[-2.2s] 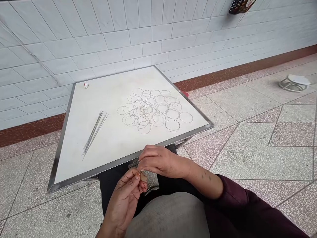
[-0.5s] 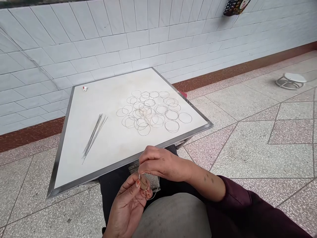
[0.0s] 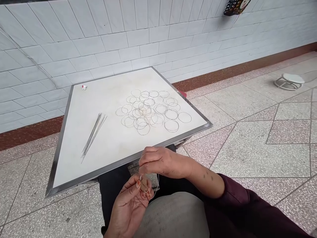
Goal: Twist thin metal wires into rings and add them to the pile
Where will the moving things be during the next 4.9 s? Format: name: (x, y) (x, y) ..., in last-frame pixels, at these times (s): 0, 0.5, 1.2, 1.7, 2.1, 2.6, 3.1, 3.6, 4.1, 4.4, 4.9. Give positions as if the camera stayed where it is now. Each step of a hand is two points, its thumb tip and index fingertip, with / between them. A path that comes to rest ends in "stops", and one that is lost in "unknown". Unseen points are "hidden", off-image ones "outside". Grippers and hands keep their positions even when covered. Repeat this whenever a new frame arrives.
thin metal wire loop: (150, 185) (152, 191) (152, 188) (153, 188) (154, 190) (154, 190) (147, 191) (137, 166) (131, 142) (130, 129) (133, 119)
left hand: (141, 181)/(140, 189) (141, 184)/(140, 190) (141, 182)/(143, 185) (142, 180)/(142, 183) (143, 183)/(143, 183) (144, 186)/(145, 193) (145, 188)/(147, 202) (131, 161)/(135, 167) (124, 138)/(125, 140) (123, 122)/(124, 126) (132, 112)/(132, 116)
right hand: (145, 171)/(141, 176) (144, 181)/(137, 183) (143, 178)/(140, 179) (143, 176)/(142, 179) (145, 180)/(143, 181) (145, 184)/(141, 179) (150, 183)/(148, 187) (140, 159)/(137, 160) (132, 138)/(130, 137) (131, 124)/(131, 125) (135, 115)/(134, 115)

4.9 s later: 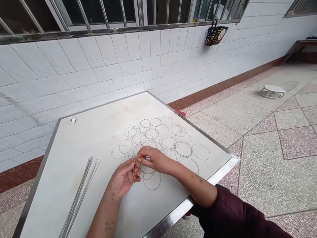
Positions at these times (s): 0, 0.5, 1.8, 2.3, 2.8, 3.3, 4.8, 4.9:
thin metal wire loop: (139, 171) (139, 169) (134, 157) (131, 156) (131, 156) (130, 157) stops
left hand: (137, 162)/(136, 166) (137, 164)/(136, 169) (130, 164)/(129, 167) (126, 162)/(124, 166) stops
right hand: (141, 161)/(139, 162) (139, 160)/(137, 162) (134, 178)/(132, 144) (132, 173)/(134, 155) (133, 168)/(136, 167) (135, 160)/(137, 160) (137, 160)/(139, 161) (138, 158)/(140, 160)

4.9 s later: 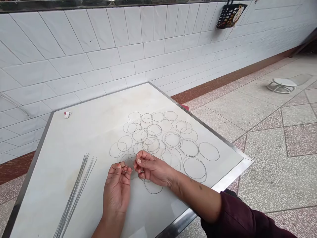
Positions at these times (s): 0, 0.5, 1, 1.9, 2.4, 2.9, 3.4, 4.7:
thin metal wire loop: (128, 161) (130, 163) (131, 164) (137, 170) (139, 175) (140, 179) (139, 176) (134, 167)
left hand: (122, 164)/(119, 168) (123, 164)/(120, 168) (124, 165)/(121, 169) (130, 167)/(129, 174) (133, 168)/(133, 175) (136, 170)/(136, 177) (133, 167)/(136, 174) (126, 165)/(131, 165)
right hand: (138, 161)/(140, 162) (139, 162)/(143, 163) (141, 164)/(145, 165) (143, 154)/(141, 162) (140, 163)/(138, 164) (138, 168)/(134, 171) (140, 167)/(137, 168) (141, 156)/(138, 158)

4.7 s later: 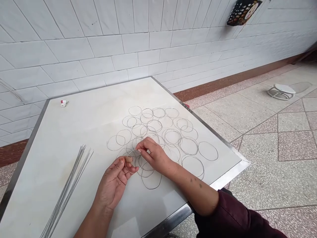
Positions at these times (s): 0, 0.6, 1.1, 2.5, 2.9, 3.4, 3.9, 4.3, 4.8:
thin metal wire loop: (133, 161) (133, 171) (131, 172) (139, 174) (139, 175) (139, 176) (139, 174) stops
left hand: (125, 158)/(129, 159) (125, 155)/(141, 154) (126, 155)/(140, 155) (135, 164)/(135, 171) (135, 168)/(134, 171) (135, 168)/(131, 174) (134, 166)/(131, 172) (137, 168)/(135, 173) (136, 164)/(137, 173)
right hand: (140, 151)/(137, 152) (134, 161)/(130, 164) (134, 164)/(130, 164) (135, 162)/(135, 164) (136, 164)/(136, 164) (136, 164)/(137, 166) (136, 163)/(135, 163) (137, 162)/(136, 166) (138, 162)/(137, 163)

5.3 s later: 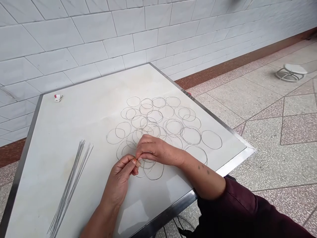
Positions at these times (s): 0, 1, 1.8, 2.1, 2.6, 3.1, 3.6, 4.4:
thin metal wire loop: (142, 167) (139, 164) (136, 161) (137, 162) (137, 159) (134, 157) (137, 153) (134, 162)
left hand: (135, 159)/(137, 168) (131, 157)/(134, 165) (127, 155)/(132, 163) (128, 156)/(133, 162) (125, 156)/(131, 160) (124, 153)/(127, 160) (125, 154)/(129, 148) (119, 150)/(139, 145)
right hand: (137, 159)/(138, 159) (137, 153)/(138, 155) (136, 152)/(135, 153) (137, 152)/(136, 154) (141, 148)/(140, 149) (142, 146)/(140, 147) (144, 143)/(142, 143) (137, 155)/(132, 156)

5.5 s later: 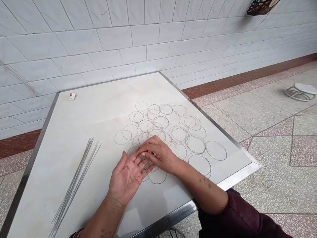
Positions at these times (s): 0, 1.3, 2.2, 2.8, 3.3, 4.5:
thin metal wire loop: (138, 163) (144, 169) (146, 167) (148, 168) (150, 169) (131, 151)
left hand: (127, 150)/(143, 147) (137, 154)/(142, 161) (141, 155)/(143, 162) (144, 161)/(144, 163) (147, 164)/(147, 163) (128, 153)/(124, 157)
right hand: (144, 153)/(138, 154) (141, 157)/(142, 158) (145, 155)/(144, 158) (146, 157)/(143, 159) (147, 157)/(146, 162) (139, 155)/(137, 159)

